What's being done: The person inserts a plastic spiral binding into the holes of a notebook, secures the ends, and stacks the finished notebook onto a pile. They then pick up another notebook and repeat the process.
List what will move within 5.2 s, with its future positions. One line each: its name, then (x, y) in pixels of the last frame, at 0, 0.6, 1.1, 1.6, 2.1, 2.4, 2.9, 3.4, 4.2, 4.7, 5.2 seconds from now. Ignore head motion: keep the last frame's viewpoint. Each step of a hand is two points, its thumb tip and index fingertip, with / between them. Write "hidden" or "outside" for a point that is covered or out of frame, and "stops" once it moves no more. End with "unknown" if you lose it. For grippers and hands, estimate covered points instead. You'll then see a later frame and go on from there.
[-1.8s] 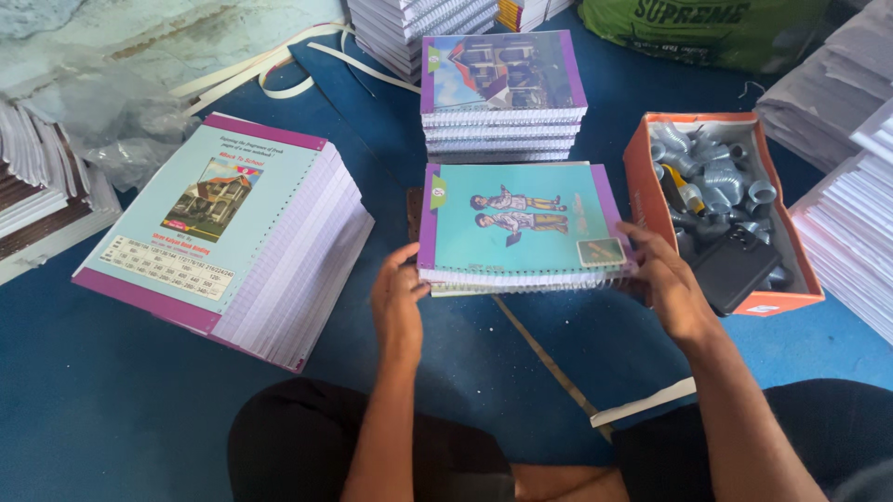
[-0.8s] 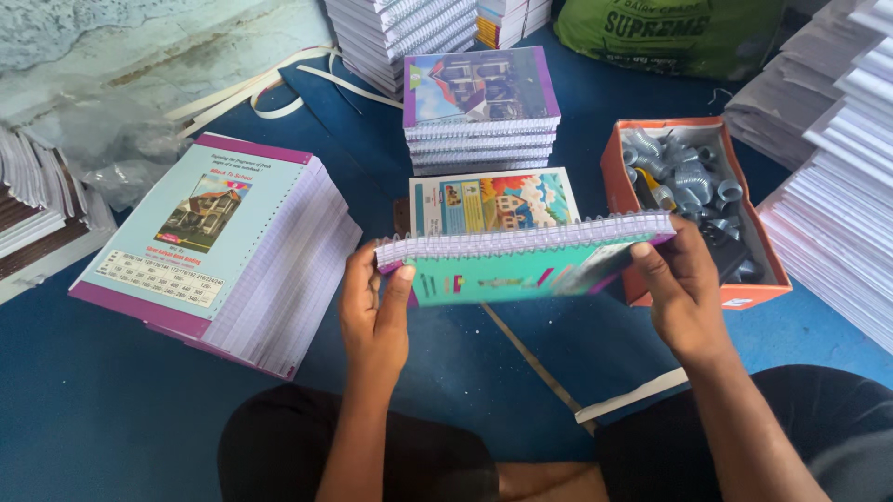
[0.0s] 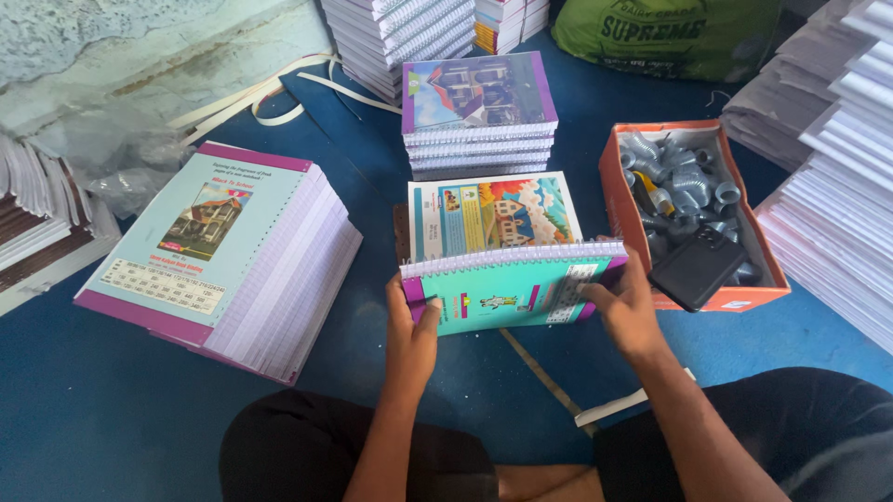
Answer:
left hand: (436, 301)/(416, 269) (450, 282)/(440, 246) (613, 259)/(633, 213) (605, 265)/(614, 220) (617, 279)/(593, 255) (609, 260)/(599, 233) (610, 254)/(583, 248) (595, 254)/(593, 228) (615, 244)/(618, 242) (611, 262)/(611, 255) (613, 259)/(616, 251)
right hand: (588, 289)/(601, 250) (585, 282)/(576, 264) (591, 279)/(578, 252) (590, 282)/(581, 259) (595, 281)/(582, 257) (587, 285)/(581, 260) (623, 265)/(623, 244) (623, 255)/(614, 248) (621, 252)/(612, 248) (636, 246)/(619, 244) (635, 242)/(618, 242)

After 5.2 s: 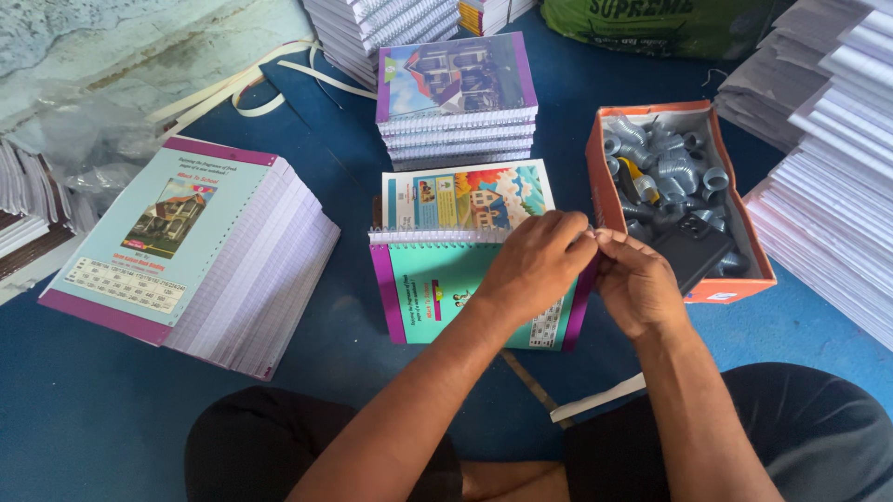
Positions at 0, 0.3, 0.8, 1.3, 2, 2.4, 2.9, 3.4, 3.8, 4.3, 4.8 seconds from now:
teal spiral notebook with two children on the cover: (483, 287) (480, 276) (478, 279) (478, 277) (475, 285) (492, 282) (507, 253) (517, 248) (553, 309) (473, 303) (475, 288)
left hand: (581, 253)/(584, 246) (582, 245)/(589, 224) (584, 251)/(575, 228) (546, 258)/(554, 220) (486, 267)/(507, 235) (514, 243)/(530, 188) (516, 154)/(512, 112) (490, 179)/(509, 143) (487, 252)/(495, 219) (452, 291)/(443, 264) (466, 284)/(459, 255)
right hand: (607, 236)/(590, 235) (604, 235)/(588, 232) (601, 233)/(593, 233) (563, 264)/(564, 245) (559, 271)/(567, 247) (600, 237)/(617, 241) (550, 264)/(509, 278) (537, 268)/(509, 283) (571, 288)/(488, 308) (615, 292)/(579, 244) (551, 289)/(550, 265)

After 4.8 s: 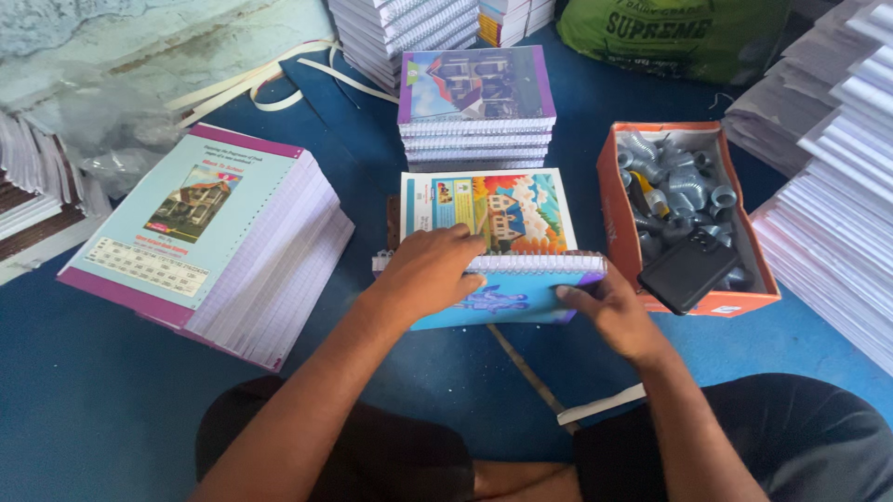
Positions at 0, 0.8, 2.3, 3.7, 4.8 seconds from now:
left hand: (483, 284)/(477, 255) (576, 264)/(584, 238) (580, 263)/(592, 261) (583, 263)/(583, 249) (524, 272)/(538, 230)
right hand: (564, 293)/(563, 270) (571, 295)/(568, 255) (609, 256)/(594, 256) (612, 248)/(600, 249) (562, 279)/(564, 255)

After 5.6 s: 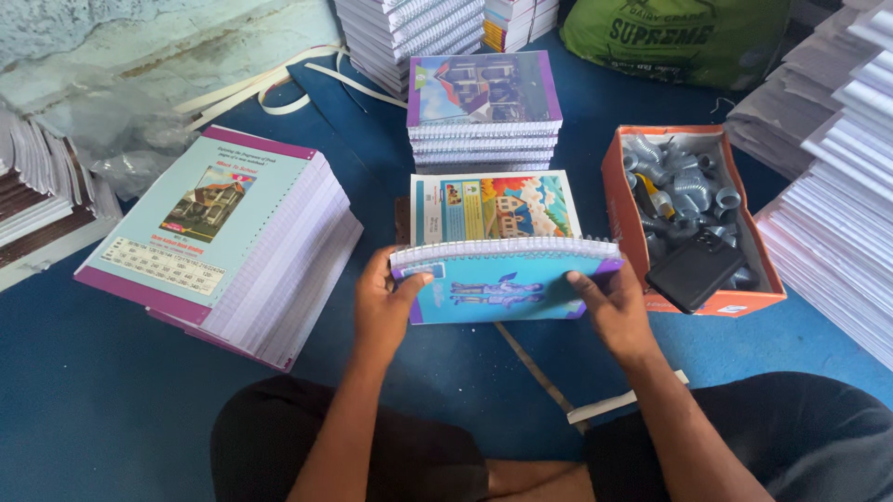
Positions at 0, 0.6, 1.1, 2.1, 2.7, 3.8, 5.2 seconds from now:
teal spiral notebook with two children on the cover: (502, 282) (507, 276) (507, 274) (507, 278) (511, 235) (512, 190) (503, 60)
left hand: (429, 275)/(417, 249) (432, 285)/(417, 265) (431, 292)/(419, 271) (438, 294)/(433, 282) (437, 248)/(441, 242) (431, 216)/(436, 211) (423, 85)/(422, 87)
right hand: (572, 276)/(582, 254) (566, 282)/(574, 259) (567, 279)/(574, 263) (571, 276)/(574, 264) (575, 222)/(581, 218) (595, 210)/(587, 185) (590, 75)/(598, 51)

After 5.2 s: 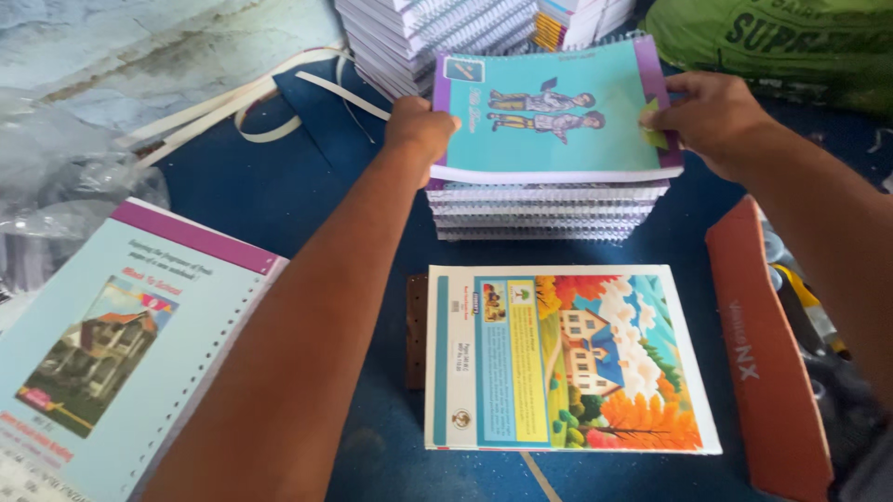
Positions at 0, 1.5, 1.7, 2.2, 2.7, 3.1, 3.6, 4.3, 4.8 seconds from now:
teal spiral notebook with two children on the cover: (550, 112) (522, 136) stops
left hand: (457, 123)/(456, 125) (456, 236)/(462, 236) (483, 291)/(482, 285) (482, 311)/(480, 295) (370, 255)/(355, 230) (330, 284)/(293, 232) (316, 284)/(289, 237) stops
right hand: (644, 118)/(653, 90) (621, 206)/(631, 191) (588, 272)/(591, 259) (551, 311)/(556, 303) (563, 303)/(571, 292) stops

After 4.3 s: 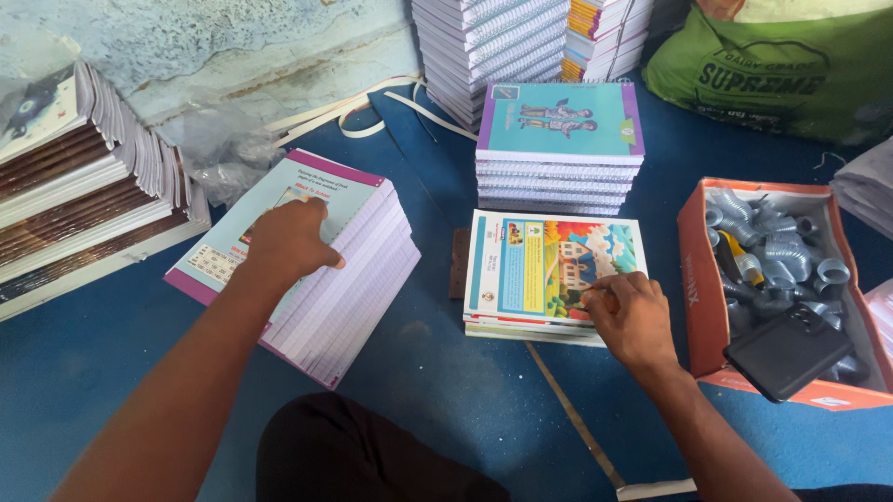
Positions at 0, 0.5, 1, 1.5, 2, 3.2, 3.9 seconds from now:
unbound light blue notebook with a house picture: (278, 233) (278, 233) (278, 233) (275, 235) (275, 235) (255, 233) (242, 229)
left hand: (339, 268)/(319, 220) (339, 268)/(322, 224) (337, 268)/(321, 223) (337, 266)/(322, 223) (334, 263)/(321, 217) (328, 274)/(346, 232) (321, 274)/(343, 233)
right hand: (589, 297)/(600, 285) (588, 298)/(599, 286) (589, 297)/(600, 287) (588, 296)/(600, 286) (589, 296)/(599, 286) (589, 297)/(599, 286) (537, 267)/(547, 246)

